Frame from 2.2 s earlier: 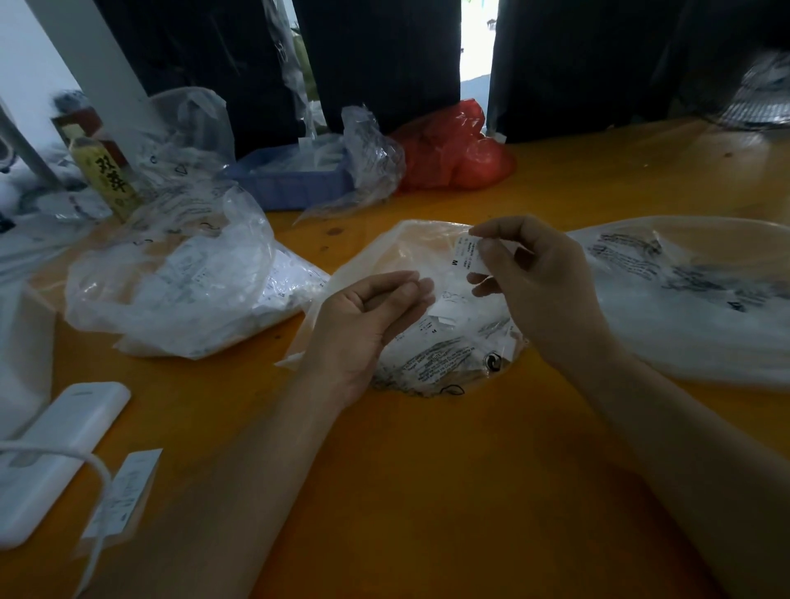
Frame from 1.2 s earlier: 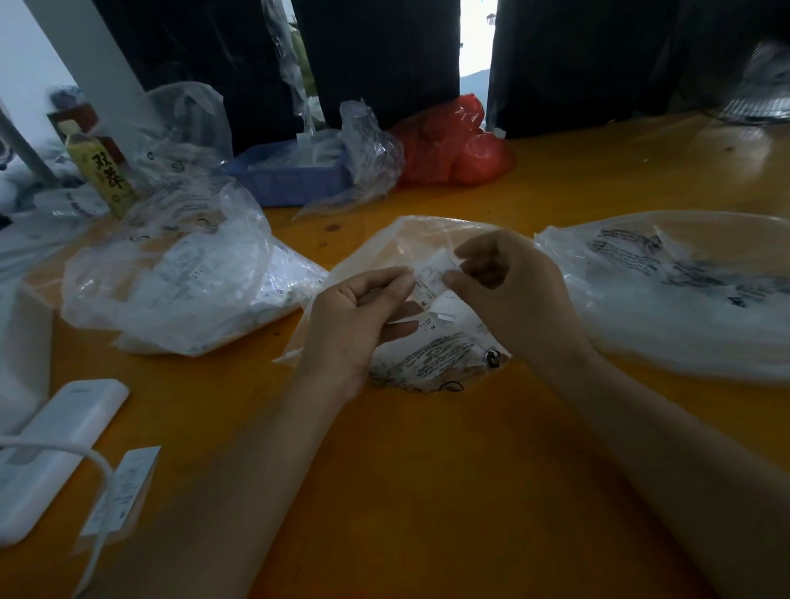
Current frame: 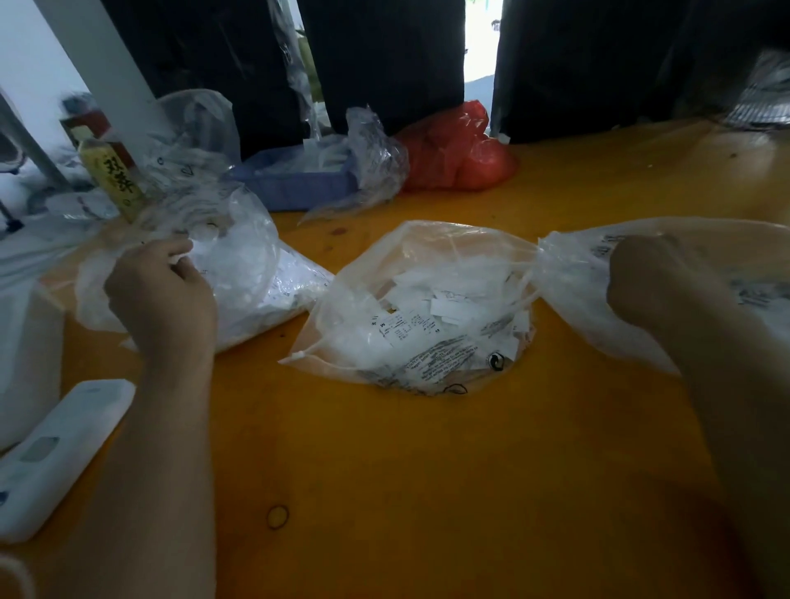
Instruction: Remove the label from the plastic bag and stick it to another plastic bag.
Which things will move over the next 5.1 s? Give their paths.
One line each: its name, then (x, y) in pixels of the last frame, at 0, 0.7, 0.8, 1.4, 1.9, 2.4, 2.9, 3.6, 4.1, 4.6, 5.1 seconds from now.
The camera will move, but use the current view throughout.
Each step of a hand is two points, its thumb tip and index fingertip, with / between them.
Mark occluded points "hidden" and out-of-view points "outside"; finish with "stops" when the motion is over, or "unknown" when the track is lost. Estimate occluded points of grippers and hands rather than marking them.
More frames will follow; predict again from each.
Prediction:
white printed label: hidden hidden hidden hidden hidden hidden hidden (483, 262) (488, 249) (475, 264) (461, 270)
small clear plastic bag: hidden hidden hidden (497, 236) (437, 291) (437, 292) (399, 284) (418, 294) (417, 295) (425, 294) (424, 294)
left hand: (176, 262)/(179, 240) (184, 250)/(191, 234) (204, 234)/(214, 218) (412, 259)/(426, 264) (426, 282)/(434, 281) (418, 287)/(418, 280) (401, 282)/(407, 269) (422, 294)/(421, 277) (413, 284)/(418, 280) (432, 287)/(432, 277) (435, 295)/(432, 281)
right hand: (641, 281)/(637, 292) (620, 286)/(624, 298) (628, 274)/(627, 283) (487, 241)/(495, 222) (445, 280)/(450, 248) (452, 268)/(457, 256) (442, 296)/(446, 298) (480, 242)/(487, 271) (479, 244)/(464, 241) (454, 259)/(459, 256) (461, 265)/(457, 259)

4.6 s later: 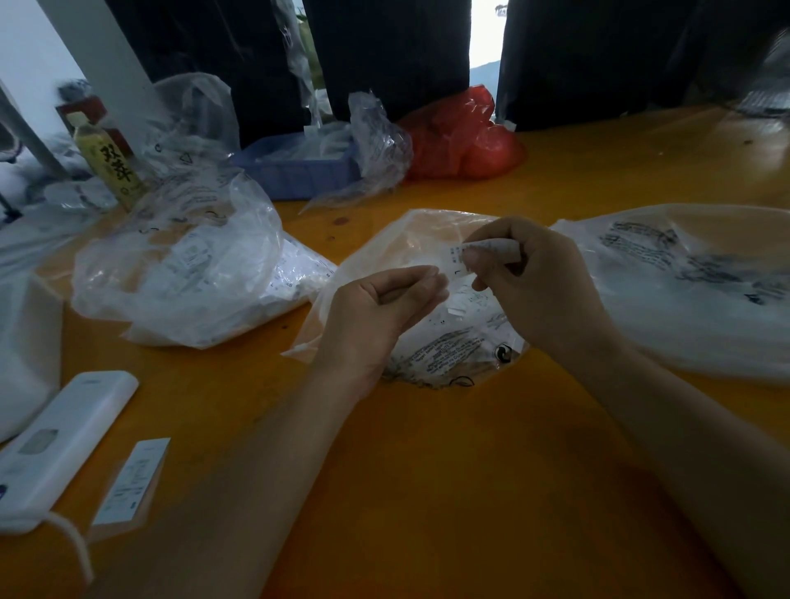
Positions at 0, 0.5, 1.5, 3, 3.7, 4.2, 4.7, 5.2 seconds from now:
white printed label: (484, 253) (469, 259) (421, 293) (210, 226) hidden hidden hidden hidden
small clear plastic bag: (432, 284) (431, 284) (423, 289) (210, 226) hidden hidden hidden hidden
small clear plastic bag: hidden hidden hidden hidden (549, 210) (443, 279) (436, 280) (403, 278)
left hand: (440, 277)/(439, 267) (442, 285)/(438, 271) (423, 273)/(419, 263) (209, 224)/(206, 209) (409, 276)/(435, 282) (426, 270)/(437, 268) (424, 271)/(427, 271) (406, 269)/(406, 265)
right hand: (463, 248)/(467, 244) (469, 255)/(465, 248) (442, 285)/(441, 269) (623, 282)/(628, 289) (573, 193)/(570, 192) (455, 263)/(453, 265) (450, 262)/(453, 271) (447, 306)/(459, 284)

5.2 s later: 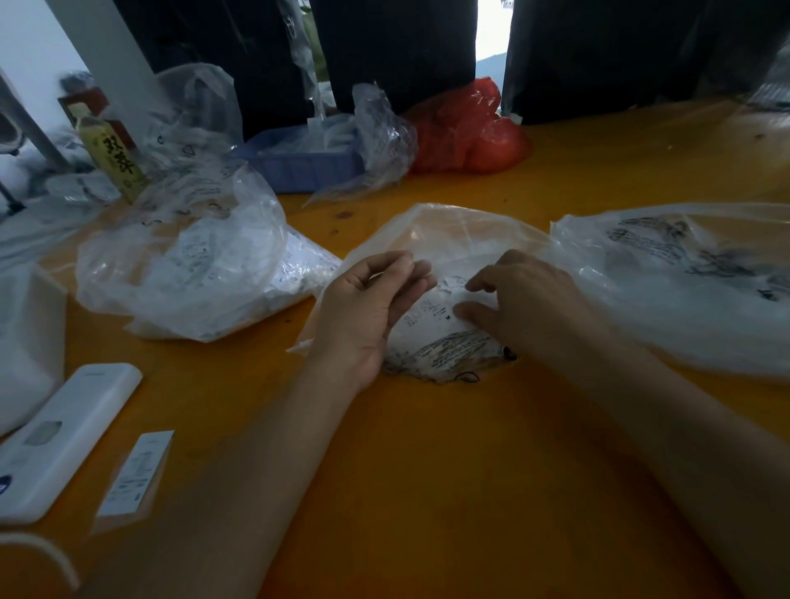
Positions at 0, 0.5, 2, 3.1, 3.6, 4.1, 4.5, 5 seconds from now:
white printed label: hidden hidden (484, 225) (479, 246) (455, 276) (436, 289) (445, 263) hidden
small clear plastic bag: (409, 272) (411, 271) (423, 277) (428, 279) (428, 285) (436, 286) (445, 263) hidden
left hand: (412, 263)/(411, 258) (411, 264)/(413, 256) (421, 268)/(424, 260) (428, 269)/(429, 263) (432, 271)/(432, 263) (428, 268)/(430, 261) (421, 271)/(422, 244) (189, 257)/(189, 239)
right hand: (453, 301)/(464, 279) (482, 262)/(483, 274) (494, 228)/(512, 199) (490, 241)/(484, 233) (470, 264)/(458, 265) (458, 263)/(463, 254) (465, 252)/(475, 236) (611, 237)/(613, 259)

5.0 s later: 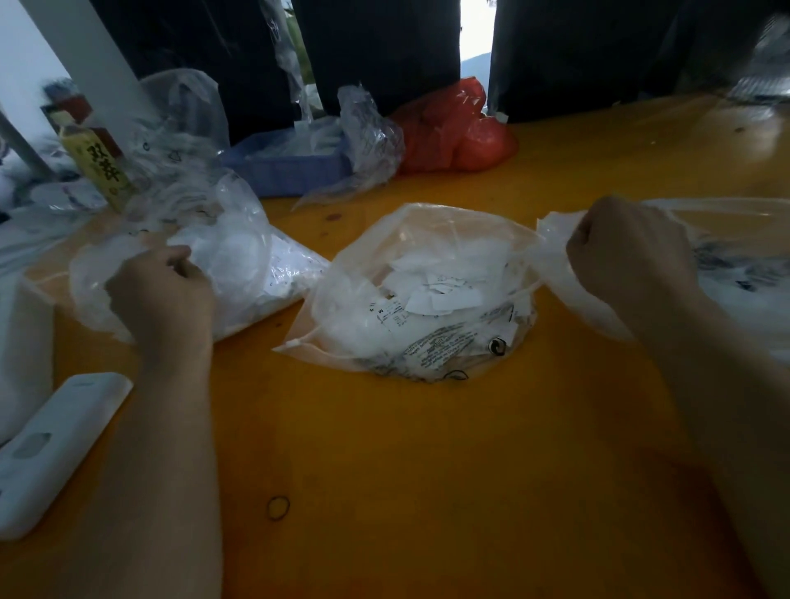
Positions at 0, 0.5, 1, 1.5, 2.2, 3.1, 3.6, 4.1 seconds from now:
white printed label: hidden hidden hidden hidden hidden (465, 247) (454, 250) (444, 268)
small clear plastic bag: hidden hidden (498, 223) (426, 279) (431, 277) (412, 283) stops
left hand: (176, 264)/(176, 246) (176, 237)/(171, 223) (413, 252)/(429, 243) (410, 262)/(421, 260) (432, 281)/(424, 264) (409, 275)/(409, 260) (401, 263)/(408, 263) (409, 265)/(417, 265)
right hand: (594, 233)/(597, 255) (627, 271)/(619, 284) (521, 201)/(519, 225) (440, 254)/(438, 272) (449, 261)/(441, 255) (478, 248)/(479, 252) (467, 245)/(467, 246) (456, 258)/(458, 256)

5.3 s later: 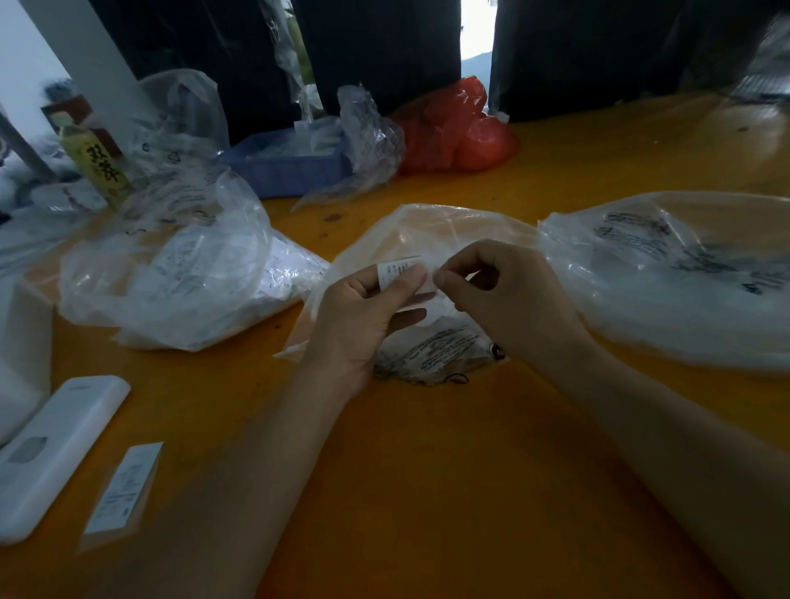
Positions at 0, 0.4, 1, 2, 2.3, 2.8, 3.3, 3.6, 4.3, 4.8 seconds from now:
white printed label: (402, 273) (246, 212) hidden hidden hidden hidden hidden hidden hidden hidden
small clear plastic bag: (410, 275) (248, 212) hidden hidden hidden hidden hidden hidden hidden hidden
small clear plastic bag: hidden hidden hidden hidden (536, 181) (435, 275) (422, 281) (435, 275) (380, 262) (388, 276)
left hand: (418, 266)/(423, 265) (248, 213)/(229, 187) (169, 247)/(168, 227) (308, 215)/(328, 208) (434, 288)/(451, 284) (428, 266)/(446, 266) (422, 268)/(425, 279) (415, 271)/(420, 272) (374, 252)/(377, 253) (403, 264)/(396, 255)
right hand: (438, 272)/(440, 275) (542, 218)/(553, 232) (611, 271)/(623, 284) (559, 181)/(570, 206) (563, 157)/(561, 180) (448, 247)/(441, 282) (427, 275)/(434, 276) (477, 234)/(446, 270) (422, 306)/(422, 284) (424, 320)/(439, 295)

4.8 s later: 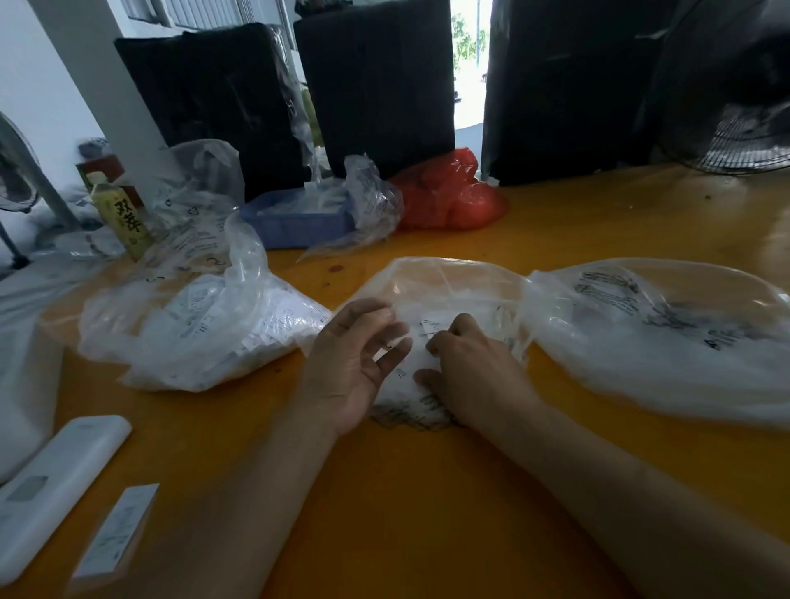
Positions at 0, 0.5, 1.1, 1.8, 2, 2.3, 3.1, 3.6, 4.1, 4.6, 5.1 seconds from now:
white printed label: hidden (438, 323) (471, 292) (472, 294) (456, 301) (448, 297) (433, 320) (421, 334) (416, 322) (171, 297) hidden
small clear plastic bag: (381, 326) (386, 331) (397, 328) (403, 329) (409, 329) (413, 333) (414, 334) (419, 334) (416, 322) (171, 297) hidden
left hand: (395, 315)/(389, 308) (402, 319)/(403, 305) (400, 316)/(406, 317) (412, 328)/(406, 315) (413, 324)/(412, 315) (417, 329)/(420, 320) (422, 330)/(417, 322) (420, 329)/(408, 324) (410, 325)/(402, 303) (172, 299)/(166, 278) (202, 285)/(201, 282)
right hand: (416, 367)/(431, 344) (443, 315)/(457, 346) (465, 292)/(470, 262) (460, 296)/(470, 287) (468, 289)/(460, 286) (463, 287)/(454, 278) (453, 309)/(440, 301) (436, 316)/(443, 285) (441, 310)/(445, 294) (564, 277)/(573, 292) (598, 322)/(606, 325)

